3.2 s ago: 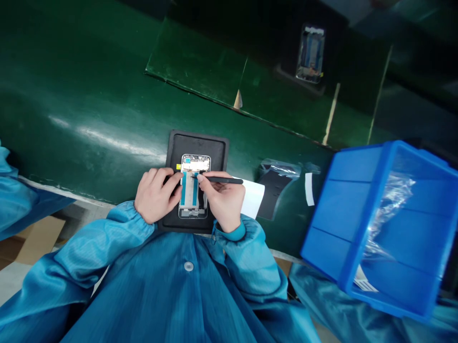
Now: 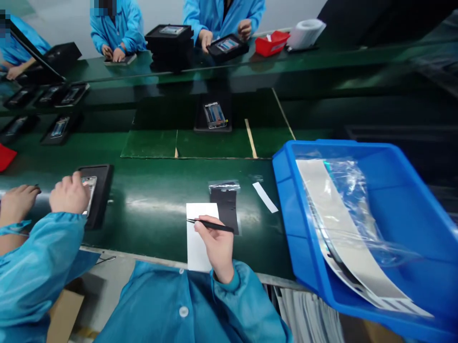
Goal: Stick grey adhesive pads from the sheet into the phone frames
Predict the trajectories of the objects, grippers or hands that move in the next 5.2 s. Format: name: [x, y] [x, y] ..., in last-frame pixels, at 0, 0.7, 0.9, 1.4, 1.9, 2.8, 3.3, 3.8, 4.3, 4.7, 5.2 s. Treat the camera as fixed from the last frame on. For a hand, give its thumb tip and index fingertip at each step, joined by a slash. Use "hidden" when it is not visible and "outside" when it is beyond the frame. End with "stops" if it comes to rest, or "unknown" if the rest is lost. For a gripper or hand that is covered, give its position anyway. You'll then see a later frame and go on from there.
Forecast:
black tweezers: [211, 225] [255, 252] [216, 257] [216, 240] [213, 223] [216, 226] [206, 228] [234, 214] [235, 201] stops
black tray with phone frame: [89, 195] [24, 193] [24, 193] [24, 193] [24, 193] [24, 193] [24, 193] hidden hidden hidden hidden
sheet of grey adhesive pads: [203, 236] [200, 215] [191, 220] [184, 240] [199, 224] stops
black tray with phone frame: [214, 112] [214, 112] [214, 112] [214, 112] [214, 112] [176, 133] [150, 171] [151, 218] stops
black tray with phone frame: hidden hidden hidden hidden hidden [180, 145] [147, 181] [148, 209] stops
left hand: [93, 183]/[89, 178] [185, 203]/[177, 201] [188, 215]/[178, 210] [177, 207]/[178, 200] [193, 164]/[196, 157] [162, 149]/[161, 148] [122, 165]/[123, 157] [158, 176]/[166, 172] [210, 199]/[208, 199] stops
right hand: [197, 223]/[199, 219] [241, 244]/[237, 239] [194, 256]/[204, 240] [199, 235]/[205, 226] [208, 225]/[210, 214] [210, 225]/[212, 216] [200, 229]/[201, 220] [223, 208]/[222, 202] [220, 200]/[224, 197] stops

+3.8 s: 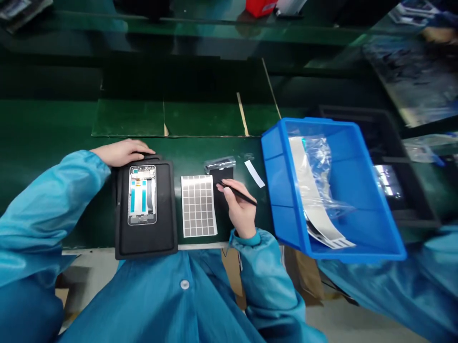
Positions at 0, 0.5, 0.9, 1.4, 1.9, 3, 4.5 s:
black tweezers: [237, 193] [234, 179] [233, 182] [233, 182] [233, 182] [239, 192] [165, 187]
left hand: [147, 159]/[155, 153] [206, 179]/[203, 180] [206, 178]/[204, 180] [205, 178]/[204, 180] [206, 178]/[204, 181] [202, 181]/[204, 182] [152, 231]/[151, 223]
right hand: [225, 189]/[223, 183] [218, 180]/[222, 176] [218, 181]/[221, 177] [218, 181]/[220, 177] [218, 181]/[221, 177] [218, 190]/[223, 186] [145, 192]/[153, 190]

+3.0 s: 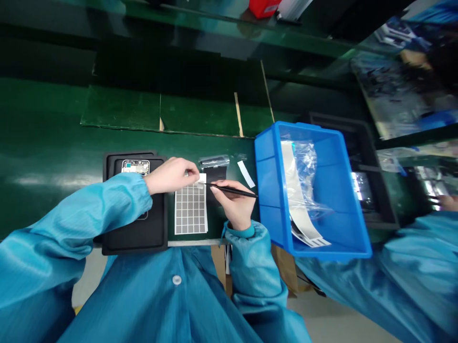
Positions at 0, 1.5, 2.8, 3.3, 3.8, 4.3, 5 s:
black tweezers: [233, 191] [159, 182] [154, 183] [154, 183] [155, 183] [155, 183] [166, 196]
left hand: [197, 178]/[198, 179] [142, 227]/[141, 219] [125, 202]/[126, 189] [126, 202]/[125, 189] [126, 201]/[126, 188] [128, 203]/[129, 188] [129, 204]/[137, 189]
right hand: [212, 188]/[217, 185] [138, 187]/[146, 184] [136, 186]/[140, 185] [135, 186]/[140, 185] [136, 185]/[141, 185] [136, 186]/[142, 185] [148, 195]/[152, 190]

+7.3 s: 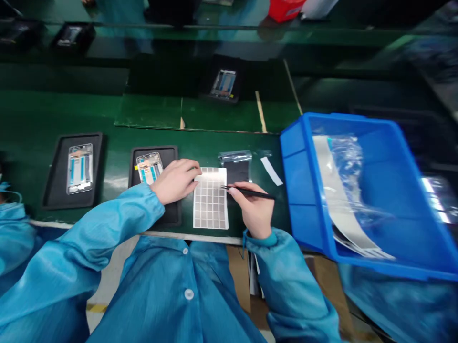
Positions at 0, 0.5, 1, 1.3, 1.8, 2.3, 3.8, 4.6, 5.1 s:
black tweezers: [248, 191] [250, 179] [249, 182] [249, 181] [251, 181] [254, 185] [194, 174] [169, 169] [170, 169]
black tray with phone frame: [154, 184] [154, 184] [154, 184] [154, 184] [154, 184] [154, 184] [163, 193] stops
small grey adhesive pad: hidden hidden hidden hidden hidden [224, 184] [171, 182] [149, 178] [150, 178]
left hand: [198, 181]/[202, 174] [212, 182]/[219, 177] [213, 182]/[222, 175] [213, 182]/[222, 175] [213, 182]/[222, 175] [222, 183]/[222, 177] [171, 233]/[171, 229] [144, 192]/[146, 182] [145, 192]/[147, 182]
right hand: [231, 190]/[236, 185] [233, 177]/[235, 175] [232, 179]/[234, 177] [232, 179]/[235, 177] [232, 179]/[235, 177] [235, 183]/[240, 182] [178, 177]/[186, 174] [153, 173]/[160, 173] [155, 174]/[161, 174]

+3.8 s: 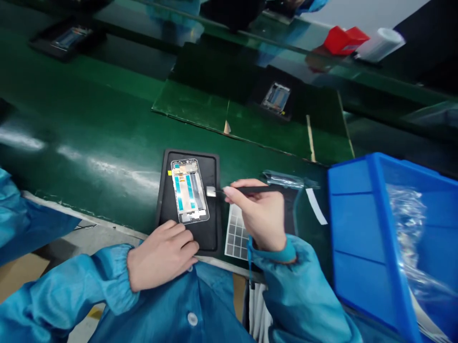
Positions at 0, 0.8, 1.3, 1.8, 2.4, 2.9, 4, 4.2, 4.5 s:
black tweezers: [249, 190] [211, 175] [212, 175] [212, 175] [212, 176] [211, 175] [216, 173] stops
small grey adhesive pad: [211, 191] [181, 178] [181, 178] [181, 178] [181, 179] [183, 179] hidden hidden hidden
left hand: [197, 254]/[195, 248] [170, 193]/[173, 181] [171, 194]/[173, 182] [171, 194]/[173, 182] [173, 194]/[175, 179] [174, 196]/[180, 179] [176, 196]/[185, 180] [173, 204]/[182, 187] [172, 203]/[179, 184]
right hand: [226, 187]/[233, 186] [189, 173]/[195, 175] [189, 175]/[196, 176] [189, 175]/[195, 176] [189, 176]/[195, 176] [189, 175]/[194, 176] [194, 171]/[198, 173] stops

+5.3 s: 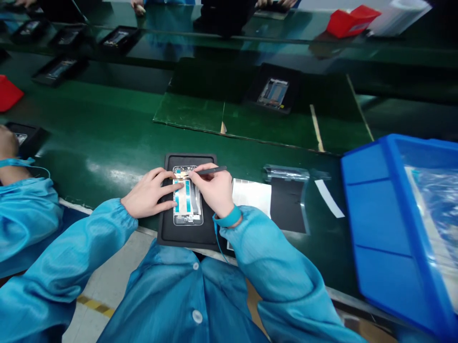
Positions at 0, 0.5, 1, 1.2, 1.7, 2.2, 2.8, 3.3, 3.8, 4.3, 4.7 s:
black tweezers: [206, 171] [207, 170] [285, 172] [316, 177] [297, 183] [298, 183] [312, 181] [380, 205] [335, 194] [342, 201] [338, 199]
sheet of grey adhesive pads: [250, 213] [250, 213] [250, 213] [250, 213] [250, 213] [250, 213] [250, 213] [250, 213] [250, 213] [253, 225] [249, 227]
black tray with phone frame: [189, 200] [189, 200] [147, 180] [115, 159] [111, 152] [111, 152] [111, 152] [111, 152] [111, 152] hidden hidden
black tray with phone frame: [273, 90] [273, 90] [273, 90] [273, 90] [281, 86] [231, 105] [196, 142] [188, 191] [189, 187] stops
left hand: [175, 203]/[182, 186] [164, 191]/[160, 185] [124, 168]/[118, 173] [120, 136]/[111, 136] [259, 110]/[251, 101] [207, 104]/[199, 106] [161, 121]/[161, 110] [208, 151]/[214, 147] [281, 182]/[283, 175] [293, 178]/[291, 179] [293, 179]/[291, 180]
right hand: [191, 171]/[194, 174] [190, 170]/[194, 172] [257, 166]/[259, 165] [291, 169]/[293, 170] [287, 175]/[288, 174] [286, 175]/[289, 174] [294, 170]/[299, 168] [343, 186]/[347, 185] [312, 184]/[315, 182] [316, 188]/[321, 185] [311, 188]/[318, 184]

